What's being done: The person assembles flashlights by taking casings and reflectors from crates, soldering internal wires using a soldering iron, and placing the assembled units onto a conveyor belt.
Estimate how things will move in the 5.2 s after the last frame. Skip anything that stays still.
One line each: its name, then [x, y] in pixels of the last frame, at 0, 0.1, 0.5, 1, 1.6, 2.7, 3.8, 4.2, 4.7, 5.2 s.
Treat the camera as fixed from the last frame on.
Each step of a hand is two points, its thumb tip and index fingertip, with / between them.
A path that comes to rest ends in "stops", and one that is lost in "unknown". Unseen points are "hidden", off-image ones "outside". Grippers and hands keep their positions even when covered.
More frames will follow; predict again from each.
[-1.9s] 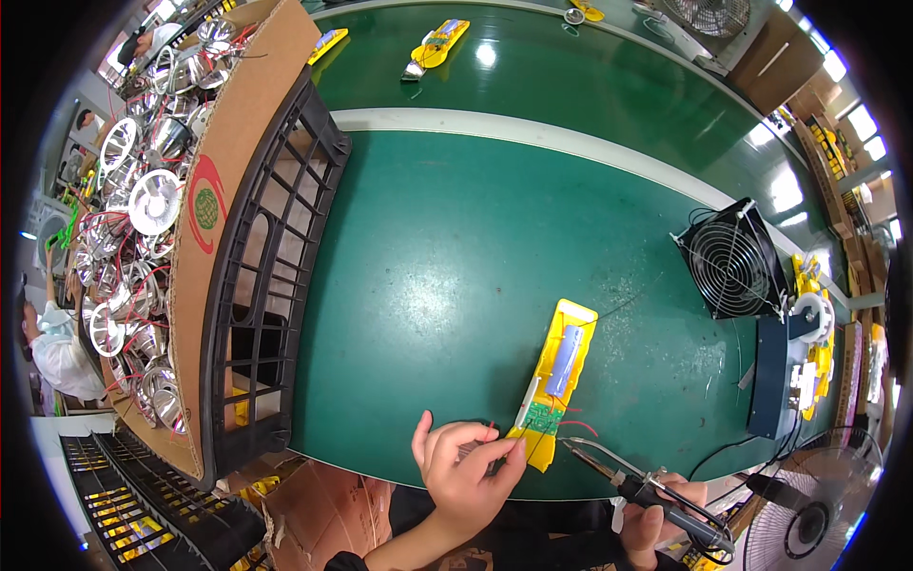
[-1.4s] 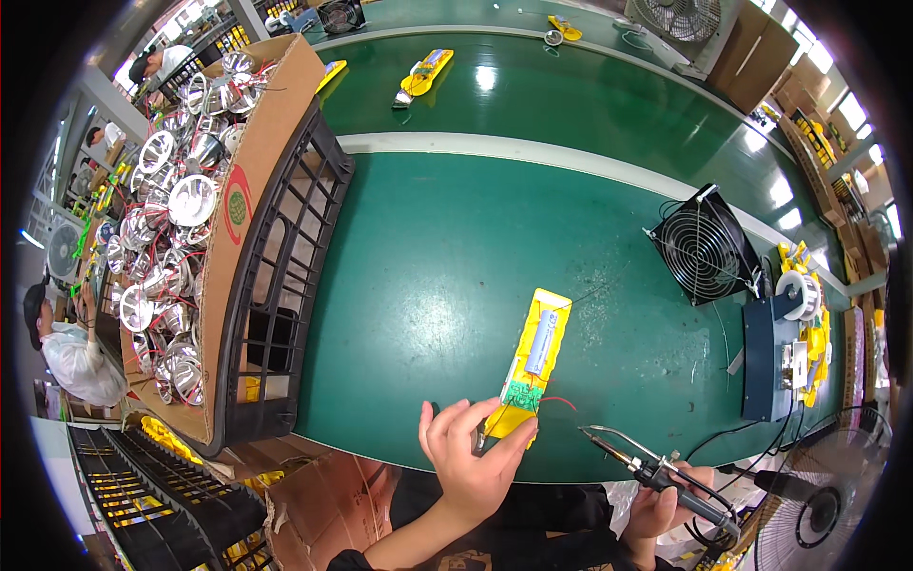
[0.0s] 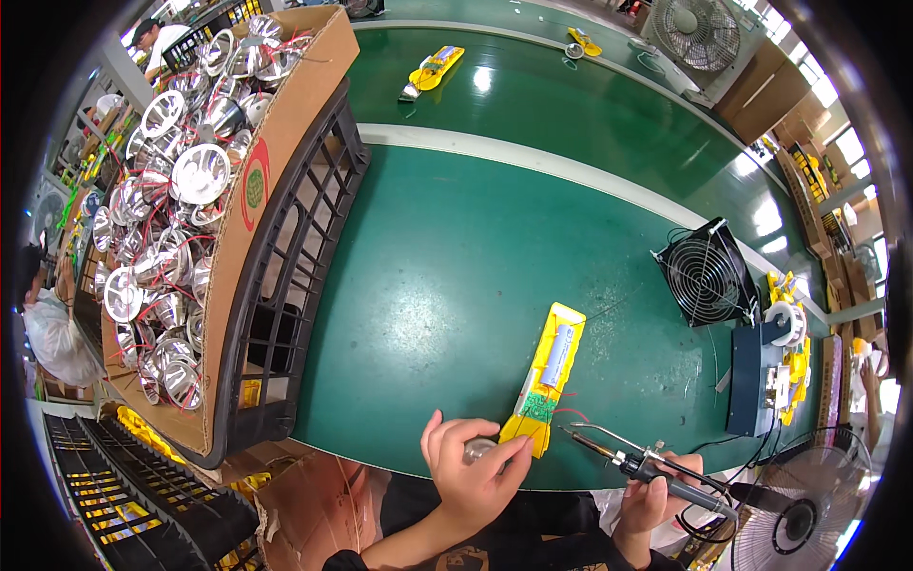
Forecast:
soldering iron: [656, 477] [648, 474] [637, 461] [637, 459] [641, 463] [709, 496] [681, 438] [648, 407] [631, 407] [628, 409]
yellow flashlight casing with battery: [546, 378] [548, 377] [552, 380] [551, 380] [551, 380] [547, 373] [505, 420] [510, 419] stops
silver reflector with wires: [479, 453] [478, 455] [480, 450] [482, 447] [482, 447] hidden [532, 334] stops
left hand: [522, 446]/[519, 443] [523, 444]/[520, 442] [524, 441]/[521, 440] [525, 440]/[521, 440] [524, 439]/[520, 442] [531, 409]/[533, 377] [511, 442]/[511, 436] [512, 437]/[504, 434] stops
right hand: [662, 480]/[667, 460] [652, 476]/[661, 458] [638, 460]/[651, 447] [634, 459]/[648, 446] [636, 465]/[653, 453] [725, 499]/[716, 485] [681, 438]/[688, 419] [645, 409]/[657, 391] [627, 410]/[640, 391] [623, 412]/[637, 393]

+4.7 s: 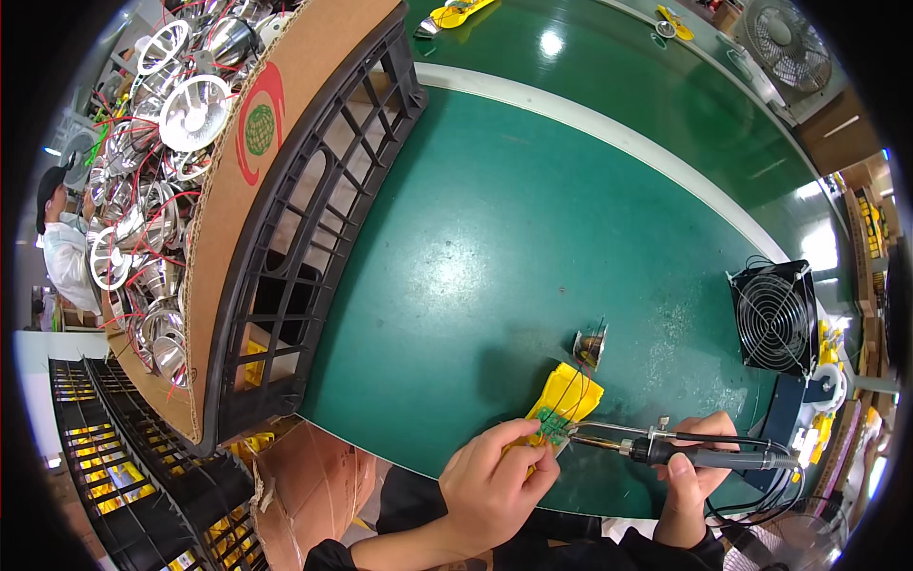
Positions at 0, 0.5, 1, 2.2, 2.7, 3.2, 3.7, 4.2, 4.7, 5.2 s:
soldering iron: [675, 453] [671, 453] [672, 453] [698, 469] [710, 501] [713, 512] [703, 517] [687, 518] [648, 488] [638, 480]
yellow flashlight casing with battery: [548, 428] [547, 430] [548, 430] [546, 430] [540, 422] [497, 418] [475, 413] [489, 418] [494, 421] [498, 425]
silver reflector with wires: [591, 345] [591, 345] [591, 345] [591, 345] [590, 343] [599, 396] [592, 407] stops
left hand: [540, 447]/[534, 452] [541, 449]/[537, 452] [540, 453]/[539, 453] [538, 449]/[537, 451] [537, 447]/[536, 446] [473, 451]/[492, 404] [371, 410]/[363, 380] [477, 444]/[474, 442] [485, 449]/[485, 448] [483, 451]/[479, 450]
right hand: [671, 459]/[686, 435] [666, 459]/[683, 436] [670, 458]/[684, 437] [702, 475]/[712, 449] [708, 494]/[717, 474] [706, 493]/[710, 479] [701, 496]/[706, 479] [681, 498]/[689, 481] [646, 478]/[659, 458] [634, 473]/[646, 454]

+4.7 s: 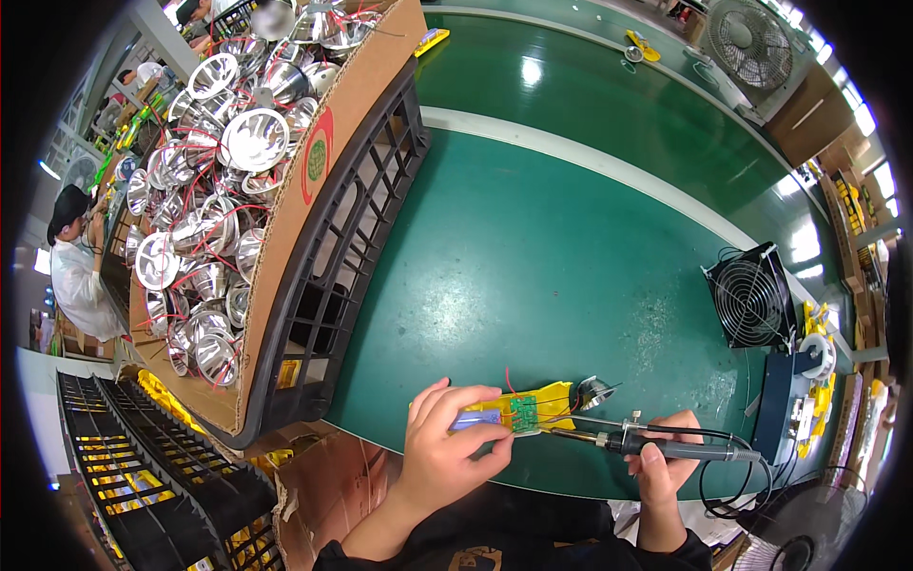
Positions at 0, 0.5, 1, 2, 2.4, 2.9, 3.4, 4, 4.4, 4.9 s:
soldering iron: [649, 445] [639, 442] [636, 442] [694, 463] [711, 467] [703, 403] [712, 397] [570, 268] [587, 287] [587, 287]
yellow flashlight casing with battery: [506, 413] [510, 415] [510, 413] [505, 414] [502, 388] [522, 37] [510, 67] [495, 58] stops
silver reflector with wires: [591, 393] [591, 393] [591, 393] [592, 392] [596, 387] [546, 25] [532, 40] [513, 33] stops
left hand: [501, 437]/[500, 433] [499, 437]/[496, 435] [501, 436]/[496, 432] [496, 434]/[495, 427] [479, 418]/[481, 376] [540, 47]/[517, 35] [531, 99]/[495, 67] [498, 482]/[496, 471] [498, 491]/[506, 484] [412, 455]/[421, 455]
right hand: [648, 445]/[657, 429] [636, 443]/[646, 427] [632, 441]/[639, 427] [696, 460]/[695, 448] [715, 462]/[710, 453] [703, 420]/[706, 415] [720, 406]/[714, 402] [580, 255]/[561, 275] [643, 403]/[617, 435] [594, 500]/[598, 498]

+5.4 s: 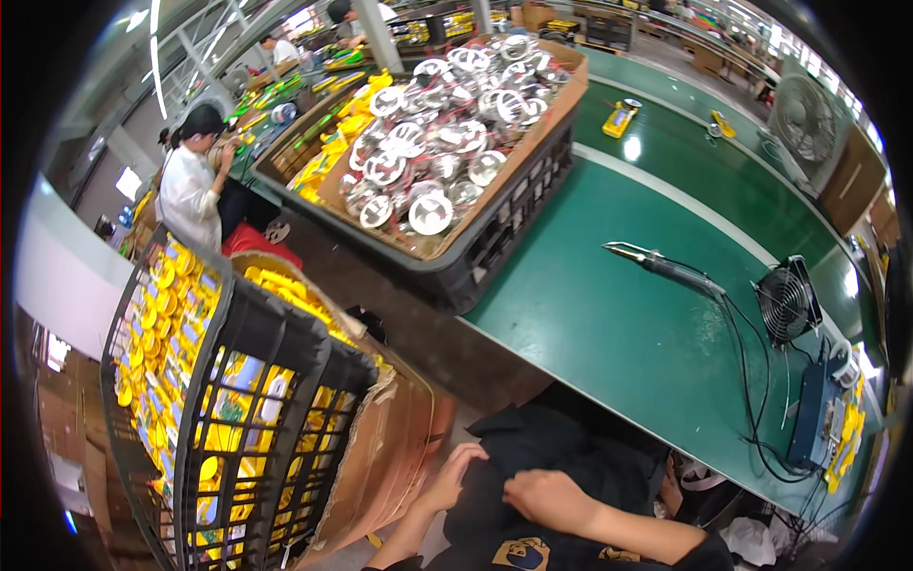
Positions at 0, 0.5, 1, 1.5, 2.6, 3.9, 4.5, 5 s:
folded pale face mask: hidden hidden hidden hidden hidden [435, 452] [486, 404] [471, 395]
left hand: [483, 480]/[484, 461] [474, 504]/[468, 498] [479, 528]/[474, 527] [458, 548]/[458, 543] [509, 474]/[513, 450] [444, 456]/[430, 436] [473, 426]/[465, 403] [485, 418]/[474, 399]
right hand: [508, 503]/[515, 495] [500, 542]/[503, 530] [504, 553]/[507, 542] outside/[509, 569] [508, 476]/[510, 462] [471, 462]/[462, 427] [504, 418]/[512, 380] [503, 417]/[500, 400]

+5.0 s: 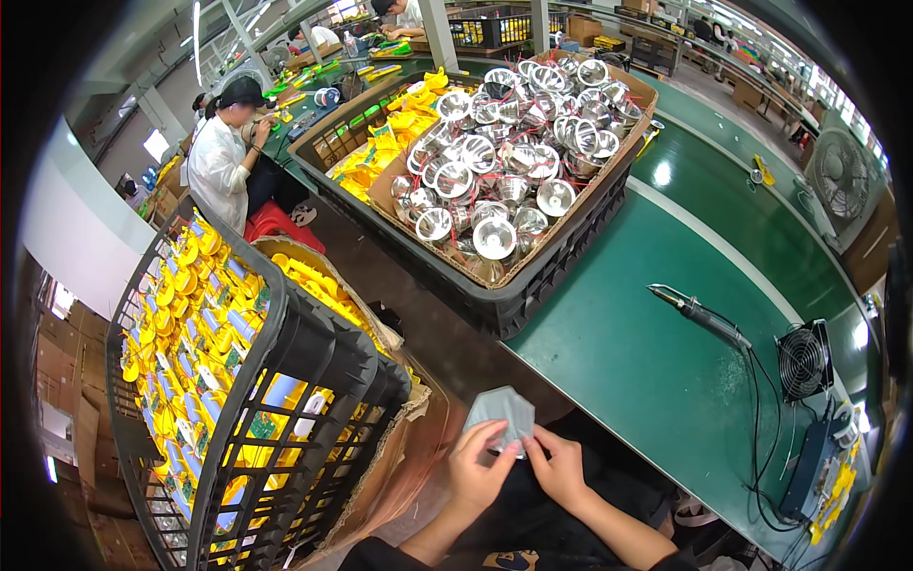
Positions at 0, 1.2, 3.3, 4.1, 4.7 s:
folded pale face mask: [501, 418] [518, 440] hidden hidden hidden
left hand: [512, 443]/[504, 423] [494, 423]/[491, 419] outside outside/[409, 570] [175, 371]/[165, 389]
right hand: [528, 443]/[527, 426] [543, 426]/[544, 421] unknown

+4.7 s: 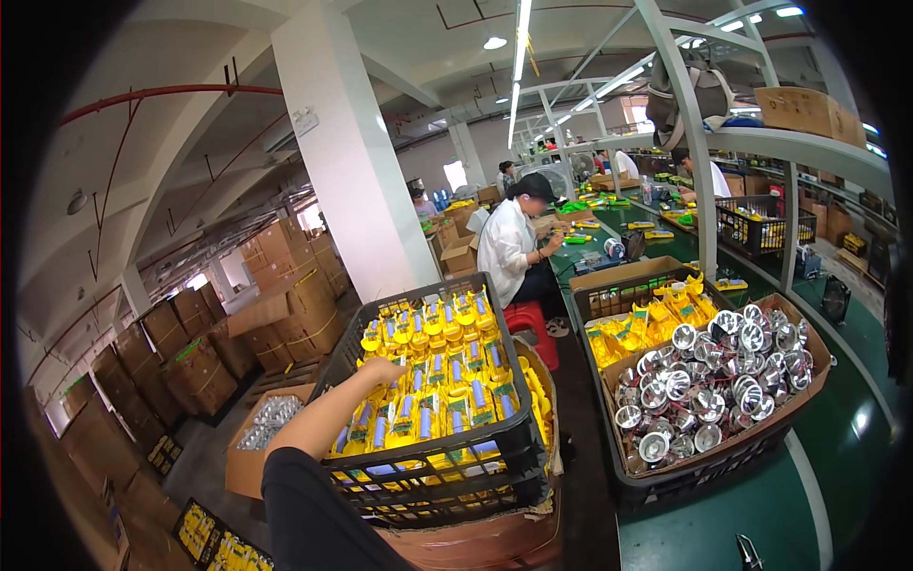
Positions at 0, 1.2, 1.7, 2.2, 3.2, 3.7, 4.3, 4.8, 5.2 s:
soldering iron: [750, 557] [750, 557] [750, 557] outside hidden hidden hidden hidden hidden
yellow flashlight casing with battery: hidden [406, 296] outside outside stops
silver reflector with wires: hidden hidden hidden hidden hidden hidden [754, 317] [774, 272] [812, 287]
left hand: [405, 372]/[386, 373] [409, 321]/[394, 316] outside outside unknown

